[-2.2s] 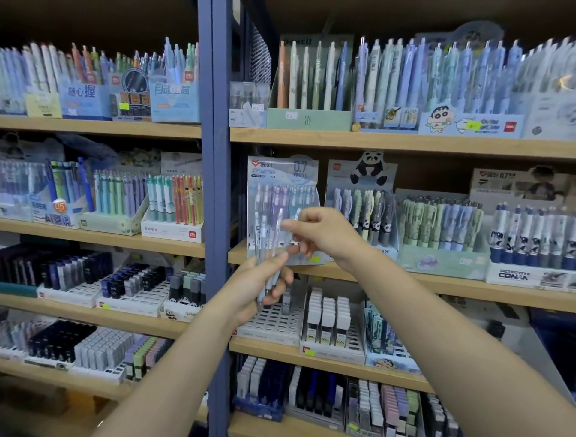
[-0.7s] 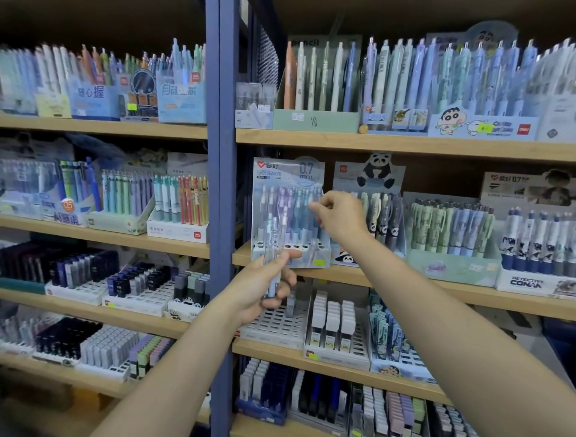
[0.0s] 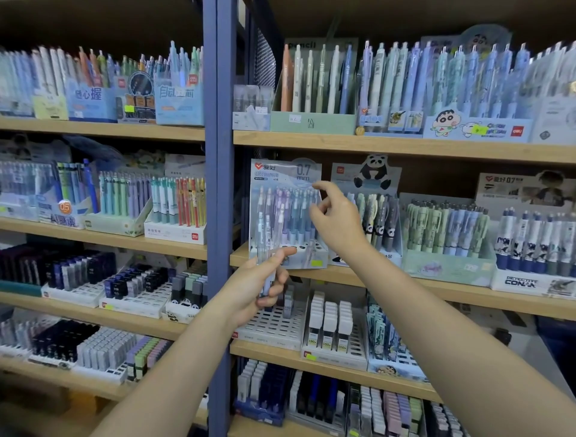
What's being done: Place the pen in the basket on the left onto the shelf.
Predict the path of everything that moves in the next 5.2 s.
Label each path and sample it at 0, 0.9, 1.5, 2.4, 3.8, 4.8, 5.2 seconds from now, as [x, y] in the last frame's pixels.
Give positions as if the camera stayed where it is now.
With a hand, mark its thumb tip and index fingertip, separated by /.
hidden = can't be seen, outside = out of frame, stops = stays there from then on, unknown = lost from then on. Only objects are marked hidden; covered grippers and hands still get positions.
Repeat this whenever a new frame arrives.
small bunch of pastel pens: [268, 250] [236, 248] [234, 246] [249, 246] hidden hidden hidden
pale lilac pen: [276, 241] [282, 213] [260, 215] hidden hidden hidden hidden
pastel blue pen: hidden hidden [241, 246] [280, 239] [320, 212] hidden hidden
light blue pen: hidden hidden hidden [249, 244] [289, 243] [295, 226] [307, 211]
left hand: [284, 252]/[296, 251] [256, 260]/[262, 265] [243, 256]/[251, 266] [278, 250]/[282, 254] [290, 239]/[299, 237] [284, 242]/[287, 239] [281, 246]/[277, 233]
right hand: [313, 203]/[311, 186] [294, 200]/[290, 206] [261, 200]/[266, 212] [285, 229]/[285, 233] [324, 201]/[327, 181] [295, 206]/[304, 220] [319, 201]/[313, 197]

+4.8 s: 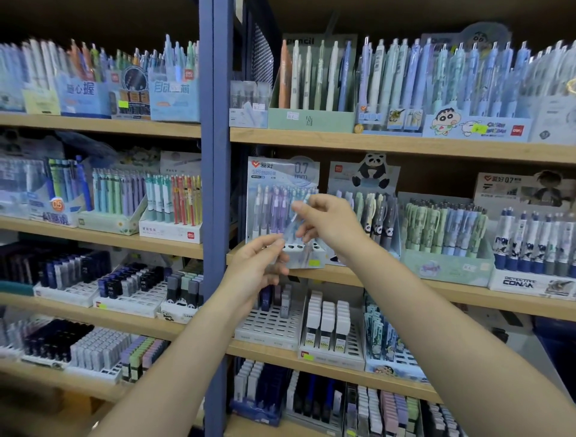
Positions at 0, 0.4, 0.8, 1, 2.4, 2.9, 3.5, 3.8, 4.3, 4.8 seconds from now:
light blue pen: [293, 225] [305, 210] [311, 215] [306, 218] [303, 222] hidden hidden hidden hidden hidden
left hand: [282, 241]/[286, 238] [280, 245]/[276, 232] [282, 273]/[272, 247] [282, 273]/[273, 247] [292, 274]/[283, 244] [291, 267]/[280, 237] [258, 349]/[250, 327] outside outside outside
right hand: [293, 205]/[303, 219] [318, 200]/[312, 195] [321, 202]/[318, 197] [312, 206]/[311, 202] [305, 205]/[303, 190] [304, 246]/[310, 225] [301, 321]/[303, 317] outside outside outside

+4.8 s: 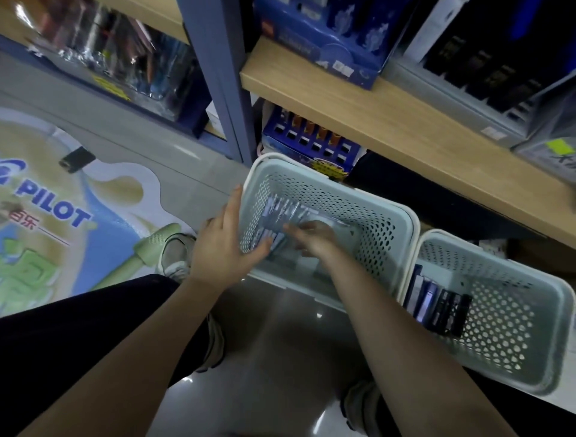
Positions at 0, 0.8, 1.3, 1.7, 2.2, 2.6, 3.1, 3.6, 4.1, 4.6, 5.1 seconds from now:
large bunch of pastel pens: [277, 221] [277, 221] [278, 222] [274, 221] [273, 222] [271, 221] [270, 221] [275, 214] [285, 210] [373, 173] hidden
left hand: [270, 236]/[238, 190] [270, 234]/[236, 188] [270, 234]/[236, 187] [270, 237]/[236, 185] [274, 245]/[235, 180] [270, 244]/[235, 181] [270, 241]/[234, 180] [269, 240]/[235, 181] [276, 247]/[236, 183] [391, 266]/[378, 201] unknown
right hand: [281, 222]/[292, 231] [294, 234]/[327, 215] [290, 225]/[299, 243] [270, 217]/[280, 220] [265, 216]/[267, 220] [259, 213]/[262, 218] [253, 216]/[259, 220] [258, 214]/[258, 214] [268, 213]/[268, 206] [336, 187]/[329, 173] unknown

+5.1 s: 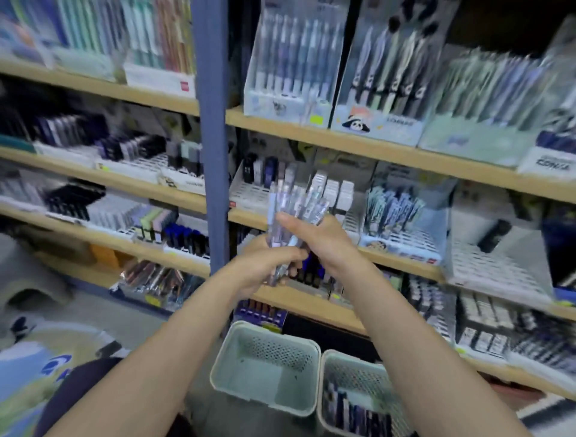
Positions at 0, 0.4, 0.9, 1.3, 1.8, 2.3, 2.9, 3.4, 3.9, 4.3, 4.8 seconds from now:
large bunch of pastel pens: [290, 225] [283, 148] [286, 119] [249, 100] [233, 80] [223, 90] [230, 89] [230, 86] [232, 91] [238, 89] [246, 98]
pastel purple pen: hidden hidden [317, 134] [334, 98] [290, 87] [297, 78] [307, 89] [304, 49] [277, 72] [279, 60] hidden
pastel blue pen: hidden hidden hidden hidden hidden hidden hidden hidden hidden [253, 118] [303, 84]
left hand: [304, 257]/[299, 259] [312, 172]/[323, 176] [313, 137]/[326, 139] [284, 125]/[278, 133] [260, 83]/[249, 93] [250, 97]/[245, 108] [258, 93]/[253, 105] [256, 92]/[250, 103] [258, 99]/[254, 111] [268, 103]/[264, 112] [280, 121]/[278, 121]
right hand: [276, 216]/[286, 226] [303, 128]/[301, 159] [310, 103]/[312, 122] [332, 73]/[321, 88] [289, 77]/[283, 92] [294, 67]/[287, 74] [308, 90]/[291, 81] [297, 51]/[291, 44] [274, 68]/[278, 78] [284, 48]/[287, 73] [311, 62]/[303, 73]

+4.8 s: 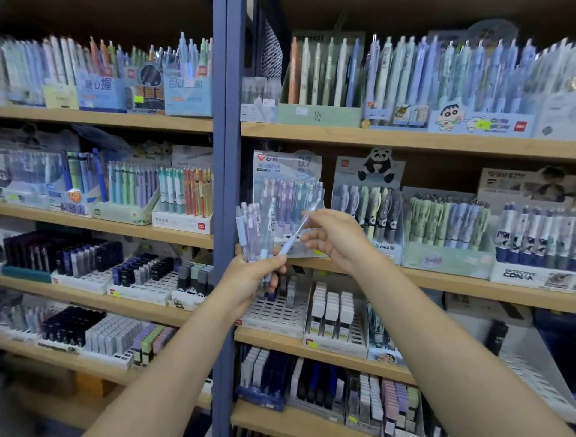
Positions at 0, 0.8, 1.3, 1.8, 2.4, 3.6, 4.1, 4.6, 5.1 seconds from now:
large bunch of pastel pens: [256, 240] [261, 238] [264, 235] [265, 230] [259, 233] [265, 237] [265, 238] [262, 237] [270, 240]
pastel blue pen: [301, 227] [316, 210] [326, 190] [324, 203] [308, 212] hidden hidden hidden hidden
left hand: [285, 256]/[283, 255] [285, 250]/[283, 254] [289, 244]/[288, 242] [285, 240]/[278, 237] [285, 241]/[282, 240] [291, 247]/[288, 249] [290, 248]/[288, 250] [289, 238]/[289, 241] [297, 244]/[299, 244]
right hand: [306, 213]/[301, 219] [326, 202]/[321, 205] [335, 182]/[334, 187] [335, 194]/[333, 197] [310, 202]/[313, 209] [340, 198]/[332, 196] [335, 190]/[327, 197] [319, 197]/[322, 201] [316, 197]/[317, 205]

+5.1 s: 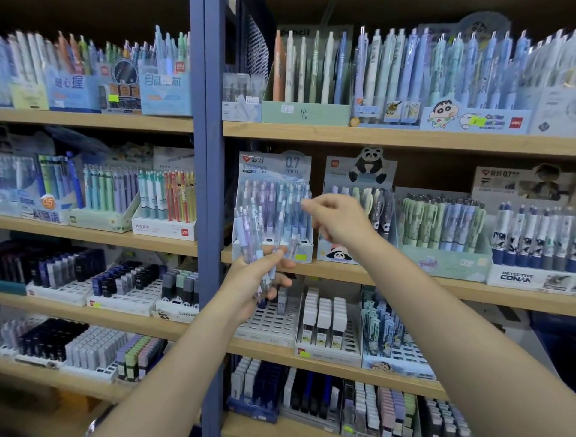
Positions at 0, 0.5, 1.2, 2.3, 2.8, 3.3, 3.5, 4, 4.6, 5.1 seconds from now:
large bunch of pastel pens: [256, 246] [250, 249] [260, 250] [262, 250] [246, 252] [235, 251] [235, 248] [242, 243] [239, 249] [205, 253]
periwinkle pen: [277, 236] [296, 234] [321, 203] hidden hidden hidden hidden hidden hidden hidden
light blue pen: hidden hidden hidden [296, 245] [300, 204] [284, 215] [280, 215] hidden hidden hidden
pale lilac pen: hidden hidden hidden hidden hidden [256, 239] [256, 233] [270, 226] [283, 233] [253, 206]
left hand: [284, 250]/[287, 250] [283, 256]/[283, 257] [281, 257]/[276, 268] [286, 251]/[292, 254] [266, 260]/[273, 258] [258, 253]/[266, 248] [256, 248]/[264, 241] [272, 249]/[273, 240] [271, 256]/[272, 256] [227, 258]/[233, 263]
right hand: [303, 199]/[305, 208] [303, 215]/[302, 225] [332, 182]/[326, 185] [302, 220]/[305, 238] [318, 188]/[311, 188] [286, 194]/[290, 205] [281, 199]/[291, 211] [282, 202]/[279, 221] [295, 212]/[290, 226] [266, 185]/[262, 189]

